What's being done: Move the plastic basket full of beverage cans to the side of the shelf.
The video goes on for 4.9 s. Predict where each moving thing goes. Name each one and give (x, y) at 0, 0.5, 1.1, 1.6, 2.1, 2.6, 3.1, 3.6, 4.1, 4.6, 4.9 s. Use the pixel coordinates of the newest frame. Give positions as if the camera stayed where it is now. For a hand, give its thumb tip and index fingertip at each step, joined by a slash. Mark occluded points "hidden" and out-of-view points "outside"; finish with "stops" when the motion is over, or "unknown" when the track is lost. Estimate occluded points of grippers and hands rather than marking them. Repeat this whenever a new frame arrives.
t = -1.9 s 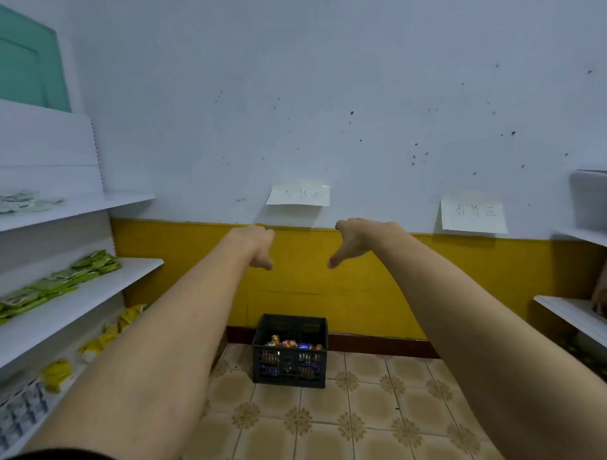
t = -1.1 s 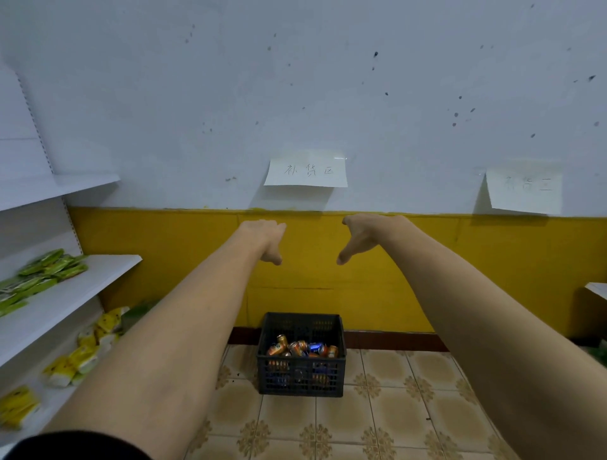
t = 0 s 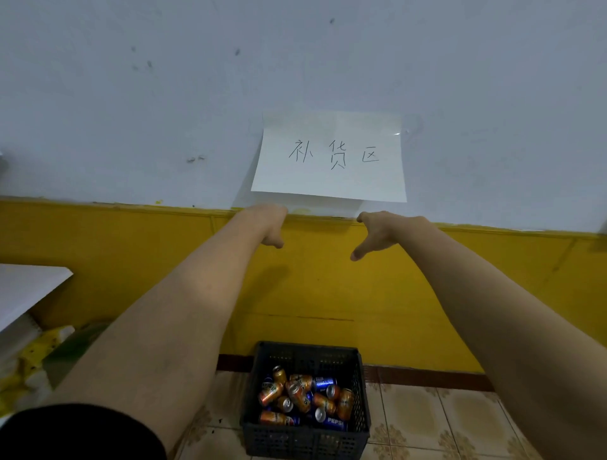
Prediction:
black plastic basket: (305, 401) (305, 401) (305, 401) (313, 401) (311, 402) (311, 401) (311, 404) (312, 407) (310, 395) (323, 380) (327, 387)
left hand: (282, 244)/(279, 215) (279, 308)/(275, 294) (286, 355)/(273, 346) (269, 380)/(249, 373) (264, 377)/(258, 381) (265, 375)/(255, 379) (265, 375)/(253, 376) (269, 372)/(254, 376) (265, 358)/(251, 360) (265, 331)/(251, 339) (271, 331)/(258, 333)
right hand: (349, 257)/(361, 219) (345, 309)/(357, 284) (345, 352)/(358, 343) (350, 387)/(366, 389) (347, 377)/(355, 387) (339, 367)/(355, 380) (346, 379)/(357, 381) (346, 380)/(354, 385) (352, 368)/(358, 371) (377, 341)/(389, 350) (389, 365)/(403, 375)

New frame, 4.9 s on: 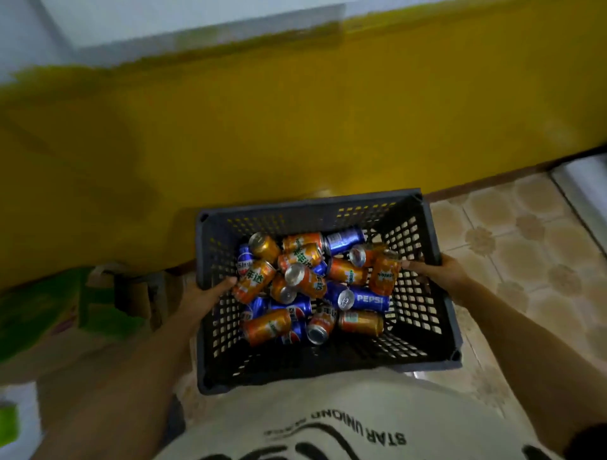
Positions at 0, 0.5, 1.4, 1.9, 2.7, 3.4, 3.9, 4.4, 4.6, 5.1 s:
black plastic basket: (324, 289) (380, 301) outside outside outside outside outside outside (598, 178) outside
left hand: (236, 277)/(218, 278) (297, 252)/(282, 245) (561, 172)/(525, 164) outside/(600, 104) outside outside/(604, 137) (570, 188)/(552, 194) (543, 194)/(534, 199) (539, 195)/(526, 199) (567, 206)/(553, 194)
right hand: (405, 266)/(417, 265) (468, 313)/(478, 318) outside outside outside outside outside outside outside (601, 196)/(599, 193)

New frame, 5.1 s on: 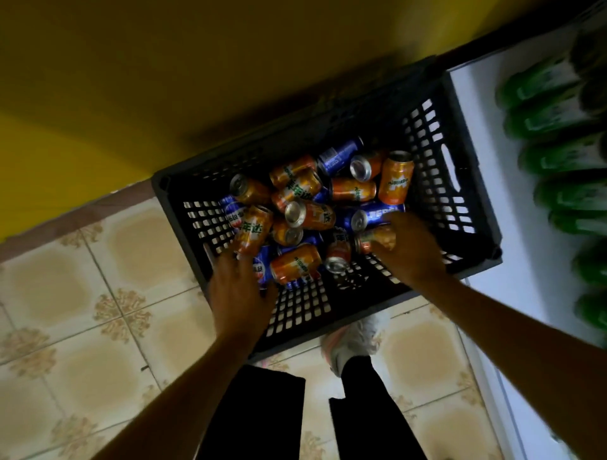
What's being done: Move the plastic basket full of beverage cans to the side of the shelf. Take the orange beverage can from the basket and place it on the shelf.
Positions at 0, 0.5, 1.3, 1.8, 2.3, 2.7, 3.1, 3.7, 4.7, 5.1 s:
orange Mirinda can: (295, 264) (300, 262) outside hidden hidden hidden hidden hidden hidden hidden
left hand: (271, 281)/(245, 245) (301, 279)/(288, 247) unknown
right hand: (369, 239)/(382, 222) (305, 248)/(309, 251) unknown

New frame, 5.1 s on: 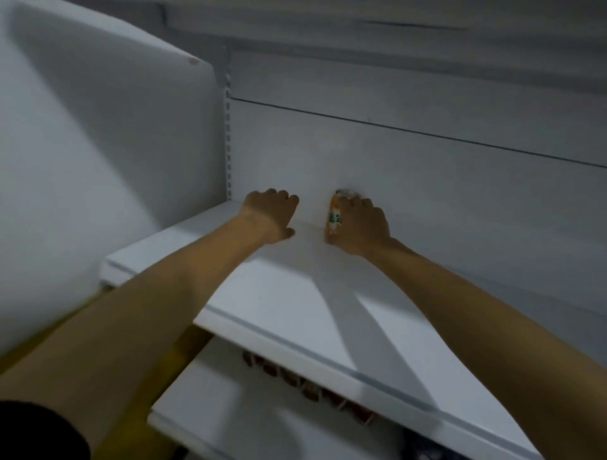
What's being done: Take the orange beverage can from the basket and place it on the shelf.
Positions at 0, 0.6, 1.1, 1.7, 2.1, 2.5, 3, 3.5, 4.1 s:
left hand: (296, 227)/(292, 197) outside outside outside outside outside outside outside outside
right hand: (324, 237)/(339, 201) outside outside outside outside outside outside outside outside

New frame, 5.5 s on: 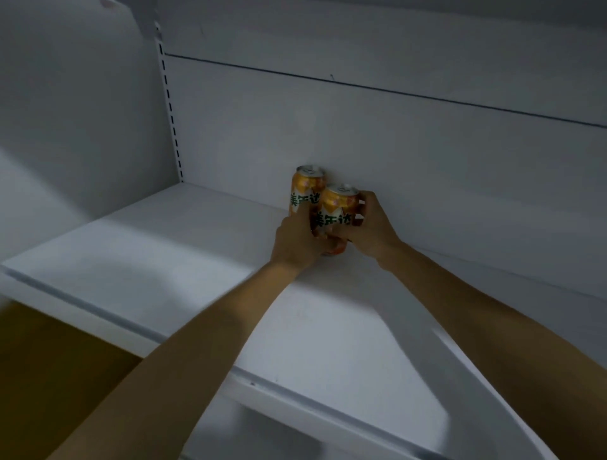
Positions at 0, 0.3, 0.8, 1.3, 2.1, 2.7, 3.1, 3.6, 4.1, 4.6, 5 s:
orange Mirinda can: (335, 218) (336, 212) (338, 205) stops
left hand: (344, 240)/(322, 212) (331, 225)/(315, 205) (323, 223)/(292, 183) (239, 219)/(234, 168) outside outside outside outside outside outside outside
right hand: (323, 230)/(348, 196) (324, 225)/(349, 195) (332, 218)/(351, 198) (301, 216)/(324, 176) outside outside outside outside outside outside outside

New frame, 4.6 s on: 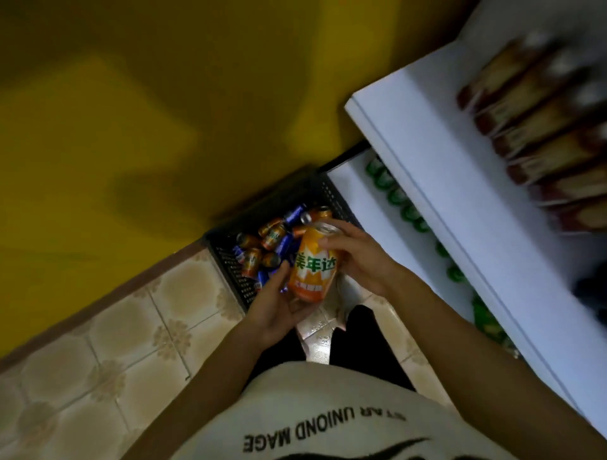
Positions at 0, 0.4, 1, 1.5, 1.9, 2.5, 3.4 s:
orange Mirinda can: (316, 262) (431, 313) hidden hidden hidden hidden hidden
left hand: (287, 264)/(308, 270) (391, 290)/(413, 307) unknown
right hand: (316, 246)/(313, 226) (450, 311)/(440, 266) unknown

